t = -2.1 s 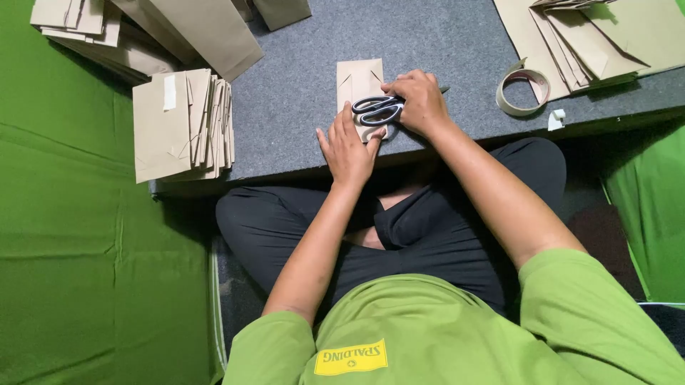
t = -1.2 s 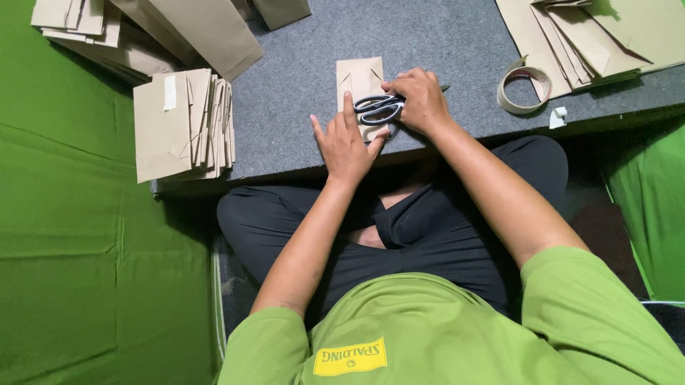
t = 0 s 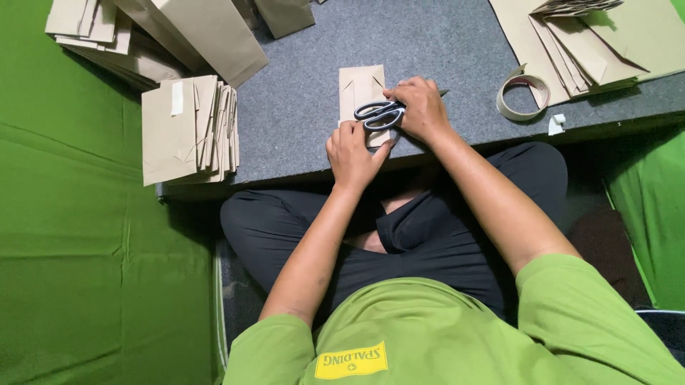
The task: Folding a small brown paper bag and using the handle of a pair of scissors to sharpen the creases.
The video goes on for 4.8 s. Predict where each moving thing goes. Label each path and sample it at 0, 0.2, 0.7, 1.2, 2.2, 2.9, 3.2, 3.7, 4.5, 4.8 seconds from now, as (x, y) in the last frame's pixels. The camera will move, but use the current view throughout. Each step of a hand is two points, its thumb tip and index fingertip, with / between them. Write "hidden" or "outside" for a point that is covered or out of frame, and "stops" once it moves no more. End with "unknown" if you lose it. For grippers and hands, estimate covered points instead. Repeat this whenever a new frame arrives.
black-handled scissors: (401, 110) (403, 109) (417, 90) (407, 69) (413, 81) (408, 84) (408, 70) (422, 136) (414, 107) (414, 106)
left hand: (390, 146)/(366, 134) (391, 146)/(368, 139) (392, 140)/(374, 116) (391, 140)/(374, 115) (392, 140)/(373, 115) (392, 140)/(374, 115) (385, 137)/(372, 116) (381, 142)/(376, 121) (382, 140)/(379, 117) (380, 141)/(365, 125)
right hand: (388, 109)/(392, 103) (388, 106)/(388, 96) (408, 91)/(407, 78) (399, 69)/(396, 62) (403, 81)/(404, 73) (401, 83)/(403, 74) (402, 71)/(401, 60) (411, 140)/(410, 129) (405, 109)/(401, 97) (405, 106)/(400, 95)

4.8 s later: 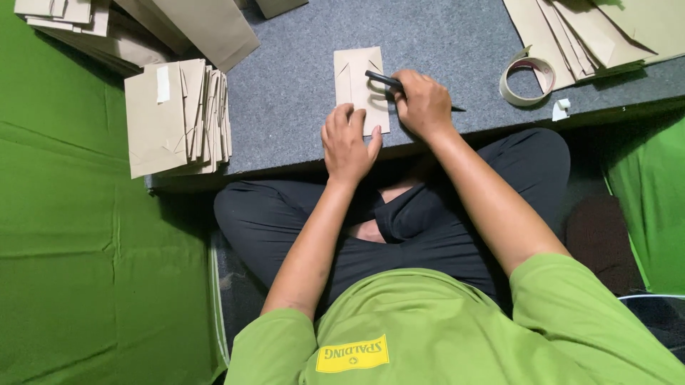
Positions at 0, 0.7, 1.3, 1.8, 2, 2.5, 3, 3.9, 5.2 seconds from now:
black-handled scissors: (412, 91) (372, 92) (364, 60) (358, 62) (361, 52) (364, 60) (419, 55) (441, 69) (445, 61)
left hand: (377, 128)/(361, 111) (374, 136)/(358, 125) (363, 118)/(351, 107) (360, 118)/(348, 102) (361, 118)/(350, 108) (361, 118)/(350, 108) (368, 112)/(346, 108) (364, 119)/(329, 107) (367, 118)/(360, 109)
right hand: (402, 91)/(398, 80) (362, 97)/(351, 84) (354, 65)/(351, 56) (347, 68)/(350, 61) (350, 49)/(353, 48) (353, 57)/(355, 53) (405, 57)/(411, 50) (436, 73)/(435, 46) (436, 54)/(438, 37)

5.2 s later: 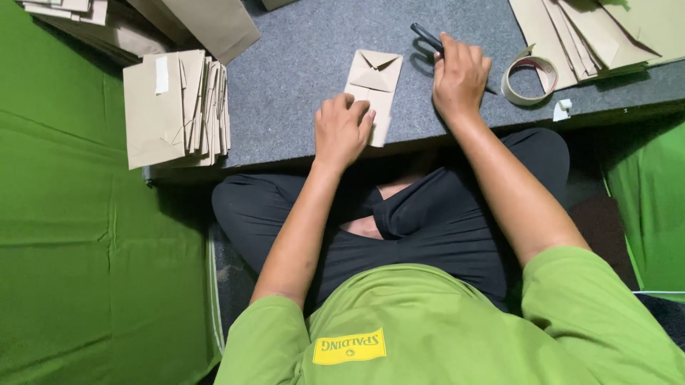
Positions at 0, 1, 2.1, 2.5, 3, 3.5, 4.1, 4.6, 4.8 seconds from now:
small brown paper bag: (370, 97) (378, 104) (386, 108) (405, 93) (411, 89) (414, 97) stops
left hand: (372, 113)/(365, 105) (372, 96)/(359, 84) (362, 95)/(358, 77) (374, 99)/(367, 88) (372, 104)/(367, 99) (382, 116)/(382, 100) (382, 104)/(387, 96) (389, 107)/(390, 91) (388, 108)/(389, 91)
right hand: (442, 51)/(444, 34) (389, 91)/(387, 77) (394, 84)/(397, 83) (387, 89)/(393, 83) (387, 97)/(397, 74) (388, 108)/(393, 89) (385, 127)/(393, 94) (386, 140)/(403, 105) (384, 139)/(402, 107)

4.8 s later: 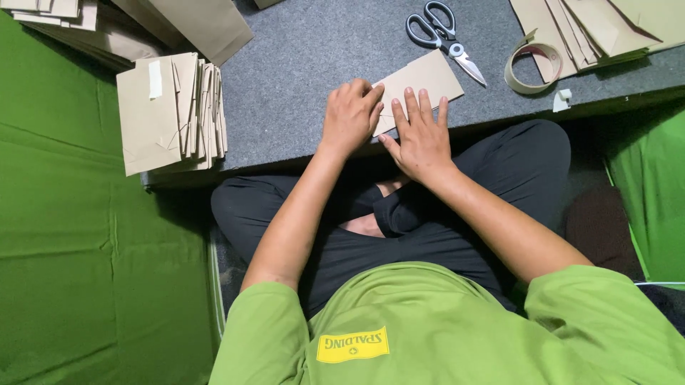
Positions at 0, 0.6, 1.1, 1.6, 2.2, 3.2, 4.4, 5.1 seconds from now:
black-handled scissors: (447, 43) (447, 43) (447, 43) (447, 43) (461, 37) (406, 99) (409, 98) (408, 88)
left hand: (381, 105)/(382, 88) (392, 109)/(380, 86) (391, 109)/(379, 85) (392, 108)/(374, 80) (380, 104)/(371, 77) (373, 105)/(372, 87) (383, 114)/(368, 85) (379, 111)/(369, 99)
right hand: (379, 136)/(396, 103) (383, 142)/(400, 107) (388, 142)/(403, 113) (424, 72)/(446, 33) (474, 47)/(469, 26) (389, 114)/(412, 78) (392, 98)/(407, 94) (395, 89)/(405, 87)

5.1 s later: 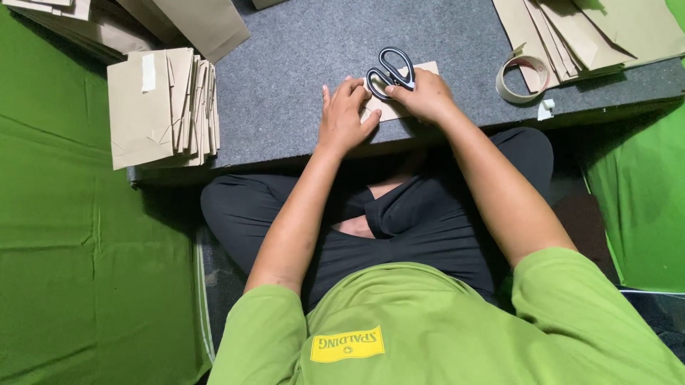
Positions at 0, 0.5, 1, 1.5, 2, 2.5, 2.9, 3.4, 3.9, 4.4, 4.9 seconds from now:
black-handled scissors: (411, 89) (402, 83) (405, 84) (408, 90) (412, 102) (417, 131) (409, 92) (412, 88) (406, 75) (415, 127) (438, 96)
left hand: (377, 113)/(367, 101) (378, 114)/(366, 101) (378, 113)/(368, 98) (368, 107)/(363, 85) (366, 107)/(361, 83) (364, 106)/(364, 100) (373, 111)/(362, 85) (374, 113)/(363, 88) (369, 109)/(361, 90) (362, 98)/(360, 98) (381, 102)/(359, 101)
right hand: (392, 92)/(402, 90) (387, 77)/(407, 78) (388, 78)/(408, 79) (393, 91)/(398, 79) (413, 108)/(403, 102) (421, 135)/(408, 121) (393, 92)/(406, 83) (396, 92)/(401, 82) (394, 78)/(407, 68) (415, 131)/(418, 120) (432, 96)/(440, 86)

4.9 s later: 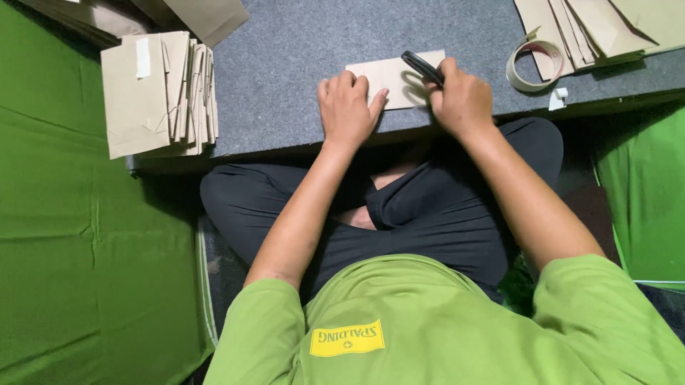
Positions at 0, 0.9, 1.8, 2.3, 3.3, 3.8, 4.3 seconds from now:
small brown paper bag: (394, 82) (340, 89) (339, 86) (340, 89) (376, 82) (344, 85) (337, 88)
black-handled scissors: (443, 83) (446, 75) (428, 50) (429, 50) (438, 44) (430, 51) (416, 73)
left hand: (385, 89)/(362, 88) (364, 99)/(367, 98) (377, 98)/(370, 88) (381, 97)/(370, 73) (365, 97)/(356, 67) (353, 102)/(360, 82) (371, 101)/(363, 63)
right hand: (437, 84)/(446, 73) (422, 77)/(433, 68) (416, 43)/(423, 41) (422, 49)/(421, 33) (430, 39)/(433, 24) (419, 52)/(424, 22) (393, 75)/(396, 65)

